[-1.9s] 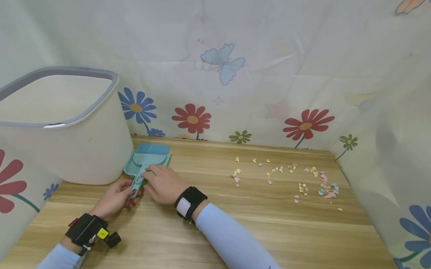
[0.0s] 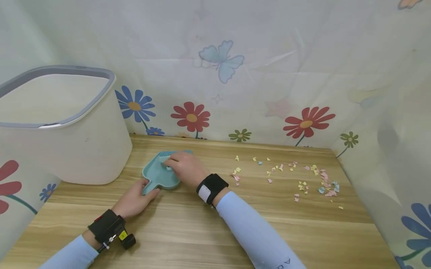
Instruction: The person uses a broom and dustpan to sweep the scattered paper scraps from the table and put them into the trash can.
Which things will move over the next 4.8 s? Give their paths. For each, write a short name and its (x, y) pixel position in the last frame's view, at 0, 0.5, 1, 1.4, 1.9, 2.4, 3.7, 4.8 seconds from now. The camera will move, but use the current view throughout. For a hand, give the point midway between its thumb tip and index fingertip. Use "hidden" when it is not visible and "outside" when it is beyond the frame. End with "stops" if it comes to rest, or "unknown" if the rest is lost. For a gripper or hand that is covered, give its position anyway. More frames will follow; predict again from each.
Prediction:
light blue dustpan: (159, 173) (173, 171) (185, 179) (190, 181) (191, 183) (194, 186) (209, 191) (210, 193)
small blue hand brush: (176, 159) (204, 153) (258, 191) (263, 199) (259, 175) (273, 165) (244, 163) (254, 176)
left hand: (162, 186) (166, 184) (174, 191) (178, 192) (179, 194) (181, 195) (196, 199) (197, 198)
right hand: (172, 164) (212, 152) (264, 176) (269, 182) (270, 166) (278, 159) (250, 163) (259, 165)

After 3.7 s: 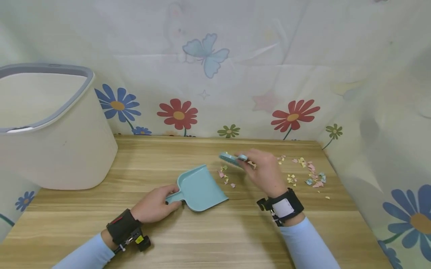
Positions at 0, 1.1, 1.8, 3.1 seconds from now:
small blue hand brush: (233, 159) (243, 171) (227, 178) (231, 178)
bunch of pastel paper scraps: (224, 176) (224, 176) (205, 197) (204, 196)

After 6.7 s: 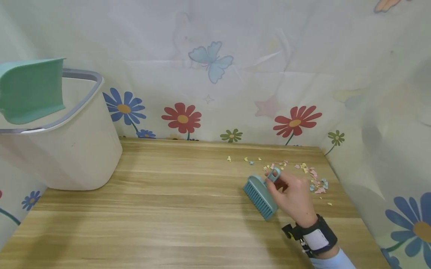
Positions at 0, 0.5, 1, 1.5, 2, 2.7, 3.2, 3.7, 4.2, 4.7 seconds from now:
light blue dustpan: hidden hidden hidden (176, 168) (192, 189) (197, 196) (197, 195) (198, 194) (202, 193) (202, 193)
small blue hand brush: (261, 195) (263, 197) (263, 198) (264, 198) (264, 198) (262, 151) (240, 162) (246, 171) (277, 158) (260, 161)
bunch of pastel paper scraps: (253, 162) (253, 162) (253, 162) (253, 162) (253, 162) (253, 162) (247, 171) (241, 179) stops
right hand: (269, 176) (270, 178) (271, 180) (271, 180) (271, 181) (267, 154) (249, 167) (257, 171) (281, 145) (265, 157)

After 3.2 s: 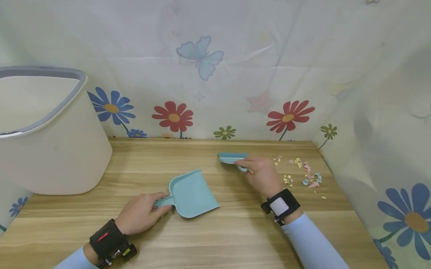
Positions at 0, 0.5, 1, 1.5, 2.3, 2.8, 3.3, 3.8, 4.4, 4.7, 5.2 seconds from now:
light blue dustpan: (191, 194) (192, 194) (196, 192) (196, 192) (196, 192) (196, 192) (196, 194) (197, 195) (199, 197) (200, 199) (201, 203)
small blue hand brush: (234, 159) (239, 169) (270, 154) (254, 158) (239, 164) (229, 171) (239, 169) (233, 178) (225, 182) (228, 178) (233, 178)
bunch of pastel paper scraps: (241, 169) (235, 177) (235, 178) (235, 178) (228, 179) (227, 180) (224, 186) (223, 186) (199, 192) (201, 194) (203, 198)
left hand: (176, 199) (177, 197) (182, 198) (182, 197) (182, 197) (181, 197) (182, 197) (182, 199) (184, 200) (185, 201) (186, 203)
right hand: (243, 164) (251, 168) (275, 141) (259, 154) (243, 157) (234, 171) (244, 160) (234, 166) (230, 166) (234, 162) (237, 160)

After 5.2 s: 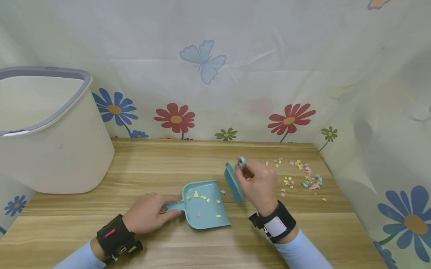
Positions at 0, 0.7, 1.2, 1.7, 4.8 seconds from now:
small blue hand brush: (234, 181) (232, 192) (227, 194) (227, 190) (273, 202)
bunch of pastel paper scraps: (204, 200) (204, 199) (201, 198) (196, 197) hidden
right hand: (239, 163) (235, 170) (228, 178) (235, 170) (281, 182)

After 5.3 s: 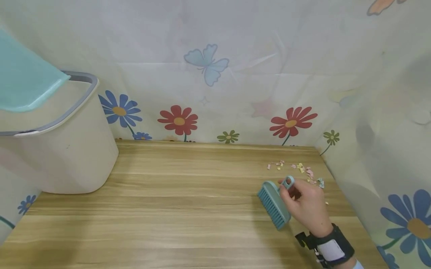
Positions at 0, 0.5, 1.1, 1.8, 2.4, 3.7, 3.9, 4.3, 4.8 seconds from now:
light blue dustpan: hidden (87, 105) (175, 166) (201, 195) (202, 197) stops
small blue hand brush: (275, 203) (276, 190) (296, 178) (296, 181) (264, 181) (261, 170) (251, 176) (248, 172) (242, 186)
bunch of pastel paper scraps: (289, 186) (289, 186) (289, 186) (288, 186) (263, 191) (247, 190) (247, 190) (242, 193) (242, 193)
right hand: (283, 183) (286, 173) (304, 168) (302, 173) (270, 174) (267, 167) (257, 172) (255, 172) (252, 183)

